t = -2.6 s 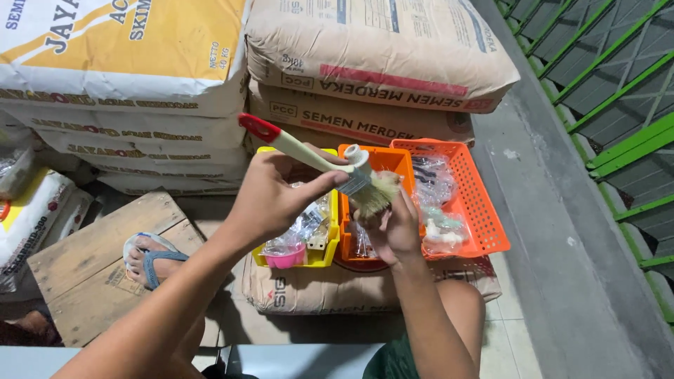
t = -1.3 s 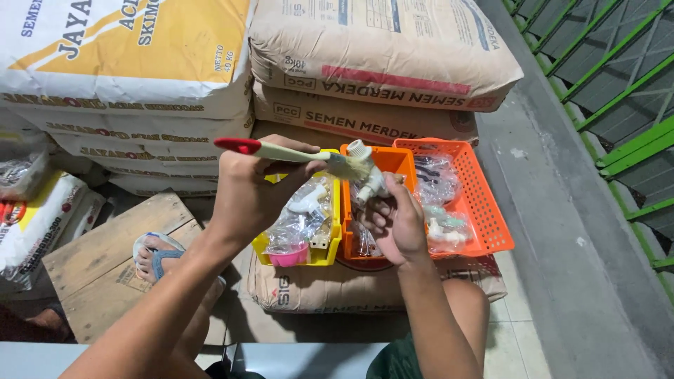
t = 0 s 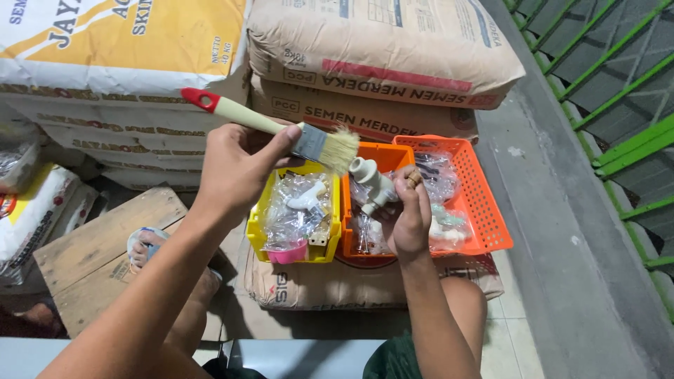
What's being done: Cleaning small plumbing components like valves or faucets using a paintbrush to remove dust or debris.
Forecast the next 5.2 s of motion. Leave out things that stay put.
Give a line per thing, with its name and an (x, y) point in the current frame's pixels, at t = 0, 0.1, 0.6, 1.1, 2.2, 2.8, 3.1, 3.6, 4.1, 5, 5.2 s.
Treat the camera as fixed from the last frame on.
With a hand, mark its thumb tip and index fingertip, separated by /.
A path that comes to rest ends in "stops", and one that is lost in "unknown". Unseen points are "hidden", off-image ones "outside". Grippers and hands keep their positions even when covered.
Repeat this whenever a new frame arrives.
cream paintbrush with red tip: (274, 128) (277, 131) (282, 131) (299, 145) (294, 136) (266, 125) (288, 133) (290, 147) (298, 153) (334, 166) (354, 158)
white plastic faucet with brown nozzle: (378, 186) (376, 183) (373, 180) (370, 180) (374, 176) (358, 180) (351, 186) (391, 164) (383, 169) (346, 187) (352, 186)
left hand: (304, 127)/(301, 133) (308, 132)/(304, 136) (316, 134)/(311, 150) (333, 158)/(324, 170) (329, 143)/(323, 167) (298, 130)/(286, 130) (321, 143)/(314, 134) (313, 152)/(307, 141) (322, 165)/(321, 154) (349, 194)/(343, 163) (339, 204)/(340, 160)
right hand: (403, 177)/(396, 183) (393, 173)/(389, 181) (382, 180)/(380, 176) (368, 191)/(374, 160) (381, 187)/(381, 159) (371, 191)/(377, 167) (364, 197)/(370, 173) (402, 179)/(391, 165) (398, 181)/(385, 174) (364, 201)/(349, 186) (381, 190)/(365, 181)

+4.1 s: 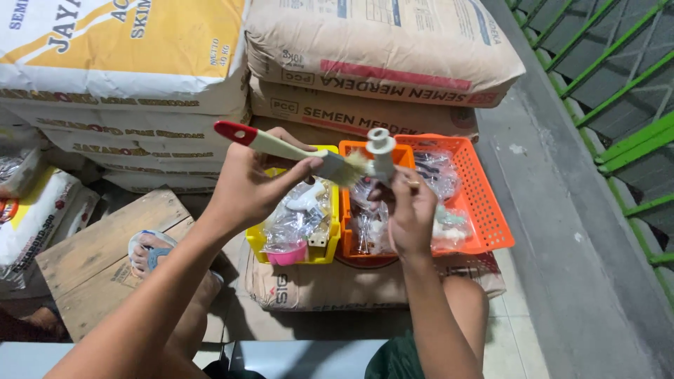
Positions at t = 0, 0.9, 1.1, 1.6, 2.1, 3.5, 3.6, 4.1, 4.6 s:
cream paintbrush with red tip: (294, 154) (332, 166) (352, 157) (424, 131) (427, 210) (453, 198) (450, 202) (440, 214) (431, 211)
white plastic faucet with brown nozzle: (381, 167) (344, 186) (351, 185) (333, 167) (342, 173) (347, 179) (347, 183) (345, 194) (340, 188)
left hand: (319, 165)/(318, 154) (347, 194)/(341, 162) (337, 204)/(338, 160) (323, 165)/(319, 167) (333, 167)/(336, 180) (332, 195)/(341, 181) (335, 202)/(344, 186) (336, 214)/(350, 188) (333, 210)/(336, 179)
right hand: (397, 180)/(383, 172) (362, 201)/(347, 185) (379, 189)/(364, 180) (427, 162)/(413, 175) (387, 190)/(395, 183) (418, 170)/(420, 161) (408, 178)/(408, 170) (414, 203)/(400, 186) (390, 194)/(384, 176)

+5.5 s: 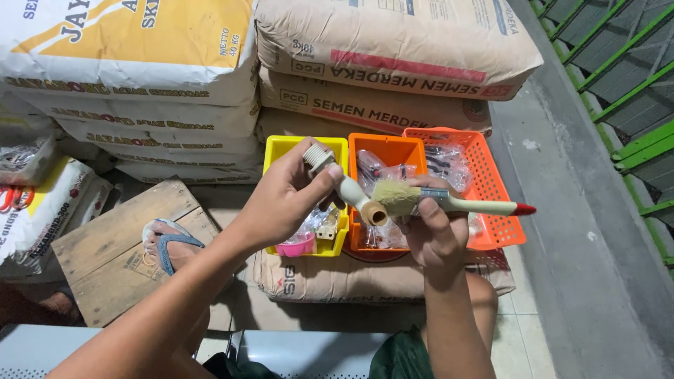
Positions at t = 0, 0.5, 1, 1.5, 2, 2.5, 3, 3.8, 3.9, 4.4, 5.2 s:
cream paintbrush with red tip: (453, 204) (458, 198) (447, 215) (429, 229) (416, 234) (420, 226) (404, 233) (466, 215) (448, 218) (443, 213) (456, 199)
white plastic faucet with brown nozzle: (347, 187) (336, 177) (355, 169) (348, 164) (345, 161) (350, 166) (349, 161) (368, 162) (364, 162) (359, 186) (331, 189)
left hand: (334, 174)/(339, 169) (330, 145)/(321, 176) (347, 171)/(338, 161) (335, 151)/(330, 161) (330, 143)/(329, 161) (345, 155)/(336, 162) (345, 155)/(335, 157) (364, 171)/(353, 156) (360, 176)/(351, 156) (356, 209)/(356, 184) (328, 165)/(338, 159)
right hand: (427, 198)/(411, 179) (436, 184)/(429, 170) (403, 202)/(400, 177) (392, 205)/(388, 188) (365, 207)/(363, 200) (393, 197)/(391, 172) (354, 208)/(356, 187) (440, 182)/(448, 159) (412, 187)/(420, 168) (400, 187)/(396, 164) (432, 186)/(432, 171)

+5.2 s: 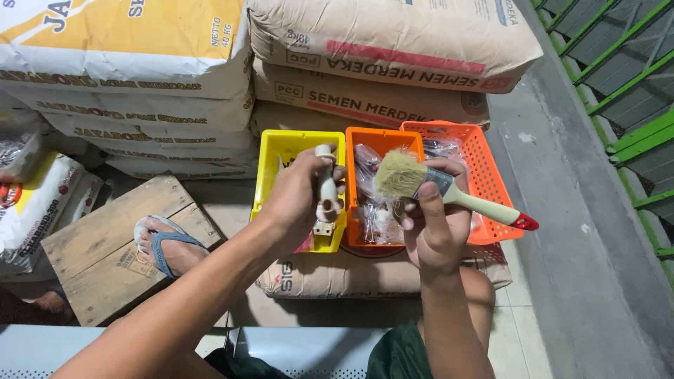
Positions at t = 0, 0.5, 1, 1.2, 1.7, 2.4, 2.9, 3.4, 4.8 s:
cream paintbrush with red tip: (455, 196) (419, 252) (421, 237) (420, 243) (410, 253) (406, 256) (421, 231) (422, 238) (448, 259)
white plastic faucet with brown nozzle: (326, 185) (325, 182) (329, 184) (326, 180) (333, 187) (331, 190) (331, 185) (330, 187) (341, 191)
left hand: (324, 161)/(334, 154) (335, 156)/(353, 144) (341, 153)/(366, 143) (331, 153)/(351, 142) (345, 164)/(367, 146) (344, 165)/(363, 151) (344, 161)/(363, 150) (346, 164)/(363, 156) (350, 160)/(359, 163)
right hand: (431, 183)/(430, 167) (352, 242)/(348, 219) (369, 215)/(365, 190) (370, 228)/(361, 210) (354, 233)/(349, 215) (346, 239)/(339, 225) (379, 209)/(370, 194) (369, 227)/(355, 208) (389, 241)/(375, 221)

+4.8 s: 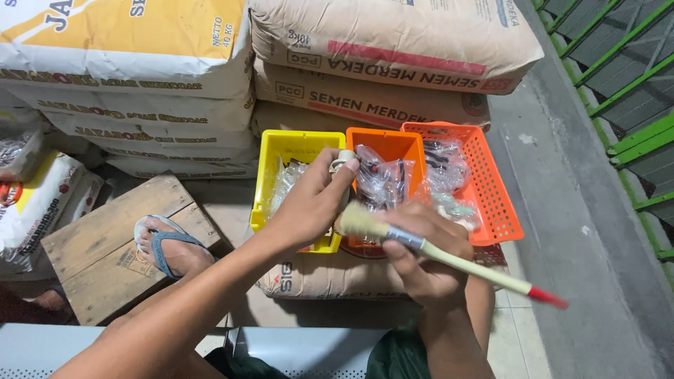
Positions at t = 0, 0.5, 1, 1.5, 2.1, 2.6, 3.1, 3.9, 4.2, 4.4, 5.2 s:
cream paintbrush with red tip: (448, 259) (461, 252) (450, 252) (436, 224) (474, 214) (457, 214) (426, 225) (428, 221) (422, 225) (424, 233) (419, 230)
white plastic faucet with brown nozzle: (341, 191) (343, 192) (342, 192) (357, 206) (358, 201) (333, 190) (334, 183) (334, 192) (335, 193) (337, 194) (330, 193)
left hand: (351, 160)/(359, 163) (349, 159)/(358, 165) (349, 161)/(355, 168) (367, 198)/(365, 169) (350, 212)/(368, 187) (333, 157)/(340, 164) (334, 144)/(350, 159) (345, 152)/(365, 164) (347, 153)/(364, 167) (343, 160)/(359, 178) (340, 154)/(355, 171)
right hand: (389, 241)/(374, 221) (404, 225)/(397, 207) (392, 230)/(384, 205) (392, 192)/(385, 166) (406, 206)/(397, 192) (410, 207)/(399, 186) (389, 206)/(381, 180) (393, 195)/(384, 163) (389, 200)/(382, 171) (371, 219)/(358, 193) (380, 207)/(359, 184)

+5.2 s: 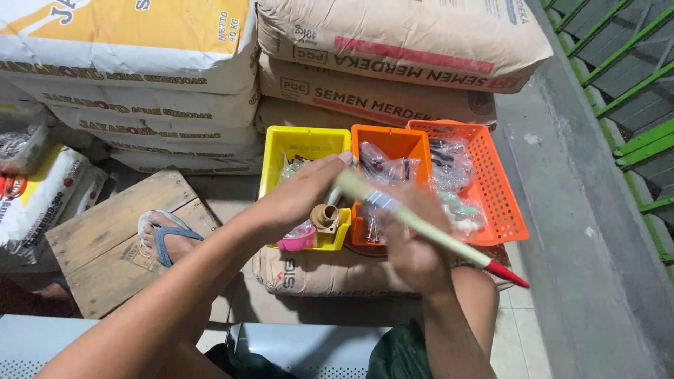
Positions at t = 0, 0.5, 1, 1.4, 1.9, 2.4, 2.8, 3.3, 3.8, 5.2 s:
cream paintbrush with red tip: (427, 230) (442, 221) (450, 225) (449, 240) (427, 233) (403, 226) (415, 213) (421, 193) (454, 197) (465, 194)
white plastic faucet with brown nozzle: (336, 191) (341, 196) (347, 194) (346, 195) (334, 197) (349, 180) (372, 168) (359, 170) (353, 150) (350, 186)
left hand: (347, 152)/(361, 168) (351, 165)/(366, 183) (356, 150)/(373, 185) (342, 133)/(382, 188) (341, 135)/(357, 197) (347, 148)/(359, 170) (379, 170)/(362, 143) (362, 160)/(380, 159) (338, 145)/(353, 152) (345, 149)/(347, 187)
right hand: (387, 206)/(366, 182) (398, 207)/(381, 183) (408, 199)/(401, 163) (398, 222)/(386, 194) (375, 229)/(352, 207) (390, 202)/(393, 162) (407, 189)/(418, 148) (405, 180)/(400, 145) (421, 179)/(412, 151) (417, 184)/(398, 170)

